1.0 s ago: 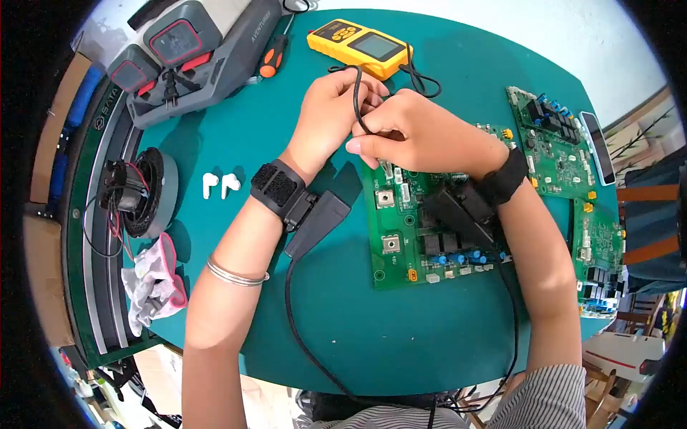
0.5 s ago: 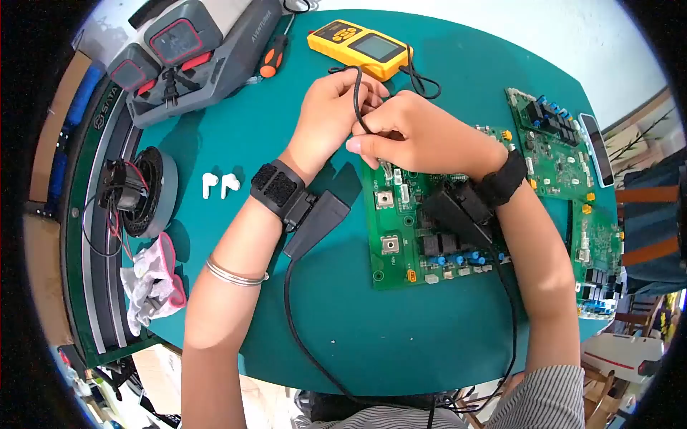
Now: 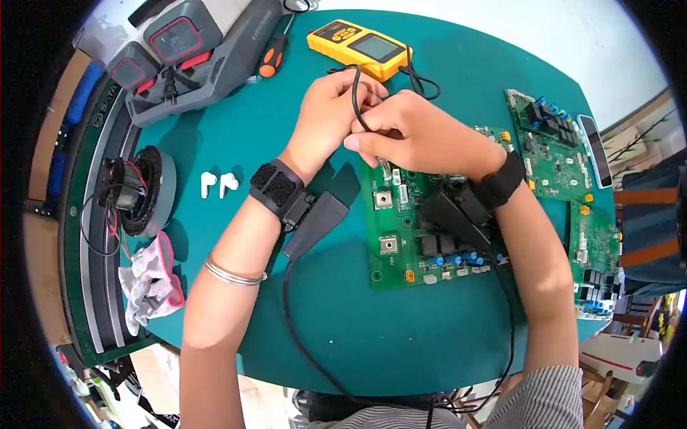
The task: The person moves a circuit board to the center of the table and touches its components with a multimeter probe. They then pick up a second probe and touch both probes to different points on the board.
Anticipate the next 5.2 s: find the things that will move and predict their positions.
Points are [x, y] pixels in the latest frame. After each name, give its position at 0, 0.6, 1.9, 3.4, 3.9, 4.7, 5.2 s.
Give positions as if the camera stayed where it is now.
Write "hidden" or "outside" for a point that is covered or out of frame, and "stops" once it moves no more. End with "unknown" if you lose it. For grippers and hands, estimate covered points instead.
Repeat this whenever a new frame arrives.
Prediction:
meter probe with black cable: [382, 163] [373, 147] [374, 148] [372, 145] [376, 141] stops

